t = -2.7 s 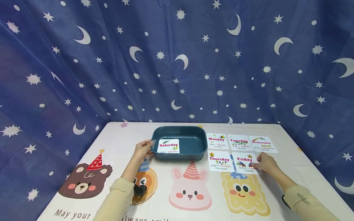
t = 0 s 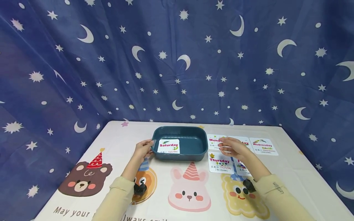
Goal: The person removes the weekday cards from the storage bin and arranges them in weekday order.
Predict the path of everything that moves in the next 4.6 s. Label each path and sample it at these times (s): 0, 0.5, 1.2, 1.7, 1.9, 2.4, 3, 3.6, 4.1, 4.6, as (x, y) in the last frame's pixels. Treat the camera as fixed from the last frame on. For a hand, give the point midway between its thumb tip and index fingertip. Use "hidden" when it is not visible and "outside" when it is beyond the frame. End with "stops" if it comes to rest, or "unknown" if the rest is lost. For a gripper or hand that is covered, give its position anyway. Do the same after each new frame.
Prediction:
right hand: (220, 139) (204, 135) (192, 133) (185, 135) (182, 137) (181, 141) (179, 142) (179, 142) (176, 144) (176, 144)

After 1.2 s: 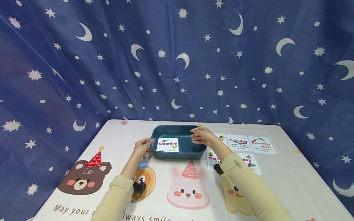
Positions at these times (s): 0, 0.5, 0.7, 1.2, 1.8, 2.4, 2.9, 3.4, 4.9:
Saturday card: (168, 145) (168, 145) (168, 145) (168, 145) (167, 145) (166, 145) (166, 144) (166, 143) (177, 135)
right hand: (191, 131) (183, 133) (181, 136) (180, 139) (178, 141) (178, 141) (175, 142) (175, 143) (186, 134)

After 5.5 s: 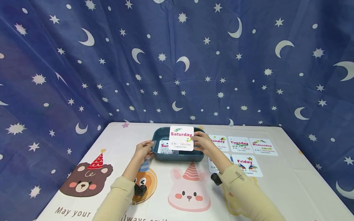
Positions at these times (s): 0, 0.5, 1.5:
Saturday card: (181, 138) (188, 140) (212, 160)
right hand: (191, 136) (198, 139) (219, 155)

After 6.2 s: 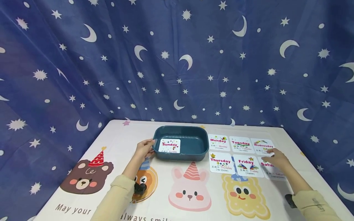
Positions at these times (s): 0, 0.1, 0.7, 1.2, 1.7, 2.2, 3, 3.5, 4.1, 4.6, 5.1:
right hand: (266, 155) (263, 153) (245, 148) (227, 144) (208, 141) (192, 136) (183, 140) (180, 141) stops

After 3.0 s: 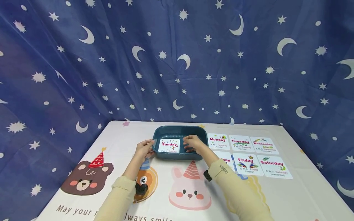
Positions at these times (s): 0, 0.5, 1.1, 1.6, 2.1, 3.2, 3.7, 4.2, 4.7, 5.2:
Sunday card: (169, 145) (168, 145) (168, 145) (169, 144) (170, 143) (174, 140) (179, 135) (189, 135) (199, 144) (210, 156)
right hand: (183, 139) (179, 141) (177, 142) (176, 143) (178, 142) (183, 135) (190, 130) (199, 132) (209, 139) (220, 149)

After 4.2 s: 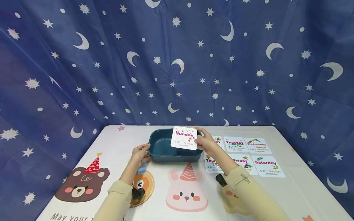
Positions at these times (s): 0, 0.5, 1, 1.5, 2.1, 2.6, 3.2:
Sunday card: (184, 138) (194, 145) (206, 157) (215, 172) (221, 183) (221, 188) (222, 188)
right hand: (195, 134) (204, 140) (215, 150) (222, 163) (227, 175) (228, 180) (228, 181)

